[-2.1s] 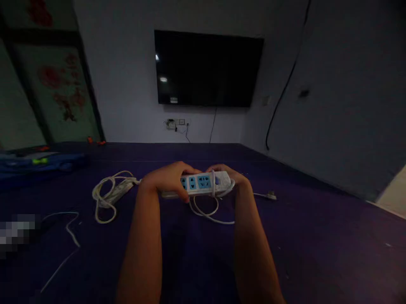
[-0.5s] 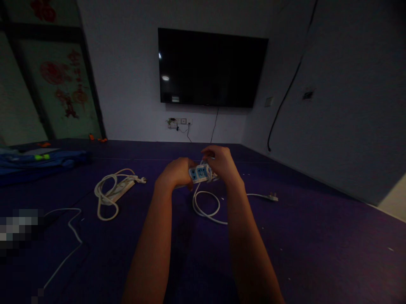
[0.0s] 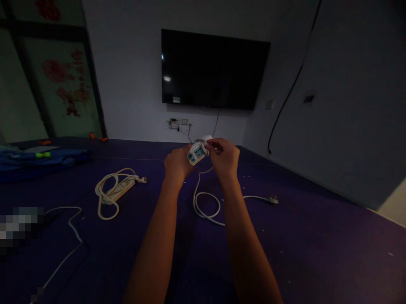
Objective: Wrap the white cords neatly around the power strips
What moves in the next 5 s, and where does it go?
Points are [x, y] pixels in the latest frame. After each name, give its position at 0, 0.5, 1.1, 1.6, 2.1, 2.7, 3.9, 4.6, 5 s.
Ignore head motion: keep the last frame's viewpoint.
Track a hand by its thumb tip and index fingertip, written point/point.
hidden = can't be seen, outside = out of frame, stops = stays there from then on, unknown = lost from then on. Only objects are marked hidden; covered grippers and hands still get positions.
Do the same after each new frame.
white power strip with blue sockets and cord: [197, 155] [192, 143] [203, 146] [206, 151] [206, 156] [203, 152] [188, 155] [192, 158] [195, 162]
left hand: [193, 169]/[192, 145] [194, 158]/[182, 135] [208, 163]/[190, 129] [212, 167]/[206, 137] [208, 167]/[208, 145] [206, 160]/[199, 137] [188, 157]/[192, 146] [187, 156]/[201, 151] [190, 160]/[202, 159]
right hand: [208, 146]/[206, 144] [198, 142]/[199, 149] [214, 139]/[209, 148] [218, 146]/[213, 143] [212, 147]/[209, 150] unknown

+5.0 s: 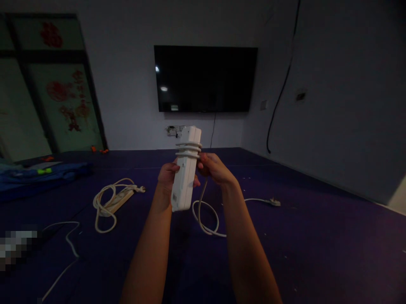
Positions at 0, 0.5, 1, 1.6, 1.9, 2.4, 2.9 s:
white power strip with blue sockets and cord: [186, 167] [189, 156] [187, 153] [181, 154] [179, 153] [188, 157] [194, 163]
left hand: [181, 166]/[194, 164] [185, 157]/[186, 152] [186, 150]/[192, 151] [171, 149]/[184, 147] [166, 149]/[180, 146] [175, 143]/[192, 149] [181, 143]/[202, 155]
right hand: [202, 154]/[199, 167] [192, 151]/[191, 145] [188, 150]/[198, 141] [180, 152]/[189, 142] [178, 153]/[186, 143] [190, 154]/[196, 147] [200, 165]/[198, 158]

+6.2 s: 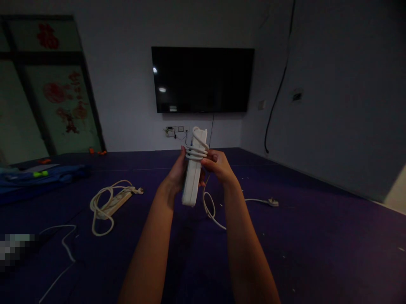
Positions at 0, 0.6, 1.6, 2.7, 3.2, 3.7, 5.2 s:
white power strip with blue sockets and cord: [194, 165] [200, 155] [184, 160] [191, 157] [199, 150] [193, 146] [190, 157]
left hand: [184, 146]/[209, 165] [193, 146]/[202, 148] [174, 144]/[189, 149] [177, 144]/[192, 149] [201, 163]/[193, 138] [203, 160]/[181, 139] [187, 166]/[202, 152]
right hand: [198, 163]/[196, 159] [195, 152]/[202, 151] [191, 158]/[192, 149] [195, 151]/[193, 149] [200, 146]/[203, 145] [191, 149]/[196, 144] [205, 151]/[198, 144]

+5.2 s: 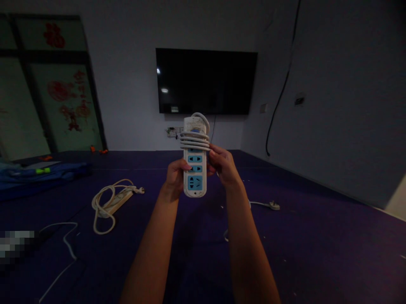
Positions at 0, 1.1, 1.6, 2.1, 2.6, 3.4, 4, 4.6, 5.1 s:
white power strip with blue sockets and cord: [195, 158] [194, 152] [188, 144] [186, 149] [194, 153] [199, 152] [190, 157] stops
left hand: [191, 167]/[206, 153] [197, 149]/[189, 132] [188, 144]/[184, 134] [180, 140]/[191, 143] [174, 142]/[206, 145] [183, 141]/[198, 142] [175, 140]/[198, 144] [171, 142]/[201, 150] [171, 142]/[201, 155]
right hand: [209, 152]/[202, 146] [206, 145]/[203, 151] [192, 148]/[194, 137] [191, 151]/[196, 139] [203, 150]/[208, 130] [202, 148]/[206, 131] [197, 153]/[200, 136] [194, 156]/[199, 136] [194, 154]/[192, 137]

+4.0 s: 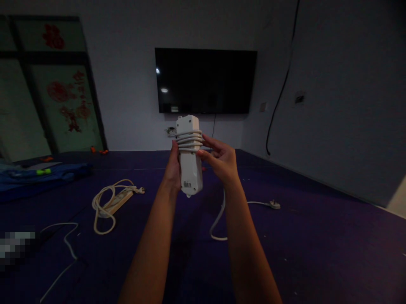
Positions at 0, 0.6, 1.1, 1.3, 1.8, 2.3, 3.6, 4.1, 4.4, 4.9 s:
left hand: [174, 139]/[197, 143] [170, 142]/[200, 150] [170, 141]/[201, 154] [178, 140]/[193, 148] [185, 144]/[196, 144] [175, 143]/[189, 150] [184, 143]/[191, 142] [185, 142]/[194, 144] [180, 140]/[198, 144] [174, 143]/[203, 153]
right hand: [197, 152]/[200, 135] [193, 155]/[198, 135] [193, 153]/[191, 137] [192, 152]/[198, 131] [189, 158]/[194, 133] [186, 163]/[190, 139] [189, 151]/[201, 132] [195, 157]/[196, 142] [197, 159]/[192, 147] [195, 149]/[190, 156]

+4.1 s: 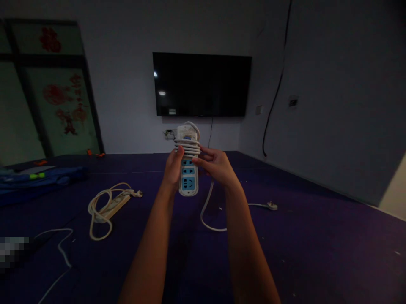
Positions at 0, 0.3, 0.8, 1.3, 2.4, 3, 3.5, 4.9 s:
white power strip with blue sockets and cord: [188, 160] [186, 161] [187, 163] [187, 155] [176, 160] [183, 164] [186, 157] [184, 159]
left hand: [181, 145]/[191, 147] [176, 144]/[194, 148] [171, 146]/[199, 156] [171, 145]/[188, 147] [173, 148]/[175, 148] [173, 144]/[185, 144] [177, 142]/[189, 139] [169, 141]/[193, 147]
right hand: [192, 160]/[192, 145] [193, 162]/[188, 150] [191, 153]/[187, 159] [185, 155]/[188, 141] [177, 165]/[180, 148] [179, 158]/[190, 139] [184, 156]/[196, 135] [190, 156]/[193, 139]

